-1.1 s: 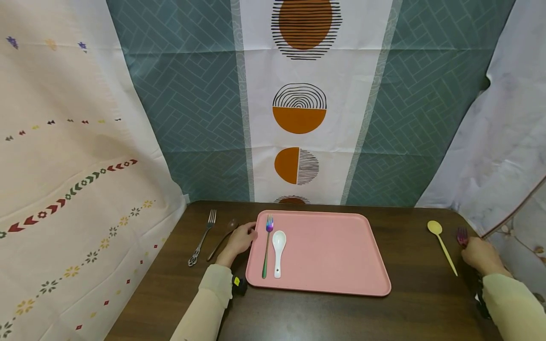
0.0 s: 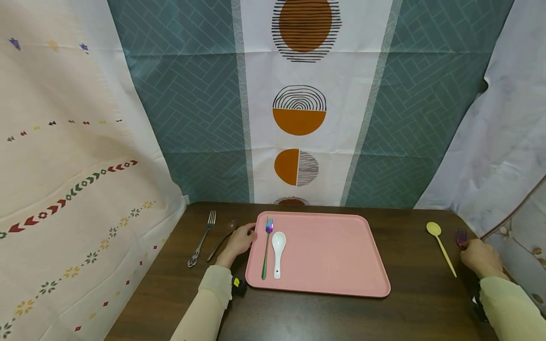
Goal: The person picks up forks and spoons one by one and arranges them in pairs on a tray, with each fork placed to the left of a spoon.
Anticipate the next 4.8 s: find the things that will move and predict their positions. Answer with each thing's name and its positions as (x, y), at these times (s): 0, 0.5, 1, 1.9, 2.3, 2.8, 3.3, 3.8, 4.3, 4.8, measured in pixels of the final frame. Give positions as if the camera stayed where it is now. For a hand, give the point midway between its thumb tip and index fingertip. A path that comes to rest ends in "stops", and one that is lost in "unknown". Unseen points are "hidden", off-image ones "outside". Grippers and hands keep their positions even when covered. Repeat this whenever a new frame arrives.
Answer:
purple ornate fork: hidden hidden (459, 250) (425, 246) (413, 244) (399, 239) (384, 237) (368, 236) (353, 236) (338, 240)

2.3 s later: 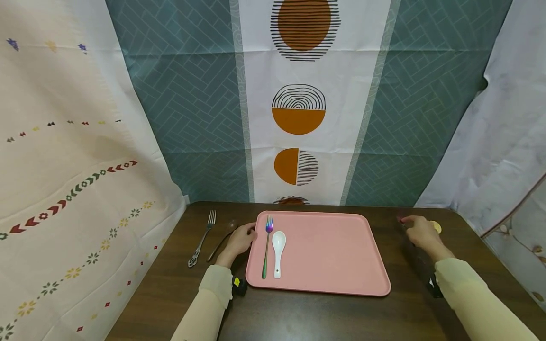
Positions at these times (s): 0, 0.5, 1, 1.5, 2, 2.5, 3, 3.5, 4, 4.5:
purple ornate fork: (413, 242) (399, 238) (384, 236) (368, 235) (353, 235) (338, 239) (323, 242) (313, 243) (311, 244) (307, 247)
right hand: (407, 227) (391, 224) (374, 221) (358, 220) (345, 224) (329, 227) (316, 231) (306, 234) (303, 235) (303, 240)

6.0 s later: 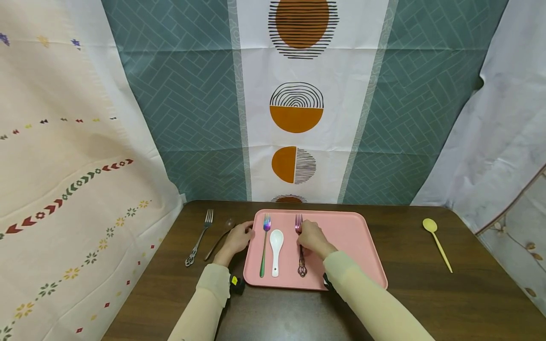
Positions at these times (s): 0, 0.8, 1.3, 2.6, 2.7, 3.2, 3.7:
right hand: (297, 241) (309, 227) (330, 221) (377, 220) (381, 221) (398, 222) (412, 225)

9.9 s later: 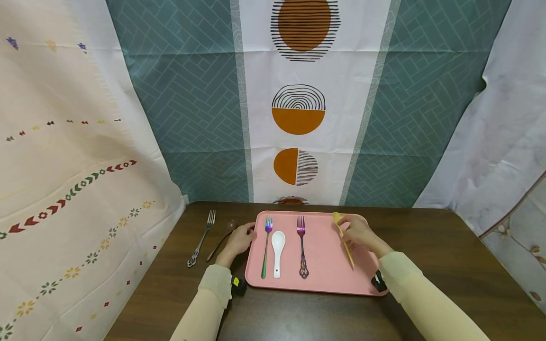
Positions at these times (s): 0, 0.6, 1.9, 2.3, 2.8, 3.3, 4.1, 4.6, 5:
yellow spoon: (343, 238) (335, 239) (317, 248) stops
right hand: (339, 233) (330, 234) (313, 243) (312, 245) (311, 247) (311, 245) (316, 237) (330, 231) (343, 226)

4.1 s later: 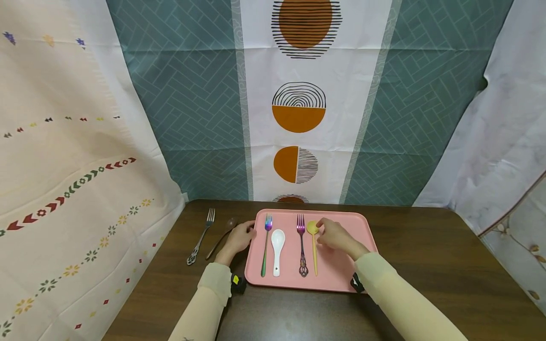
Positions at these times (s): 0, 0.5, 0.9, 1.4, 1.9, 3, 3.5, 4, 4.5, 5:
left hand: (253, 227) (253, 226) (253, 226) (253, 226) (253, 226) (252, 227) (253, 226) (253, 226) (250, 227) (241, 229)
right hand: (316, 236) (330, 229) (343, 225) (354, 224) (364, 225) (370, 236) stops

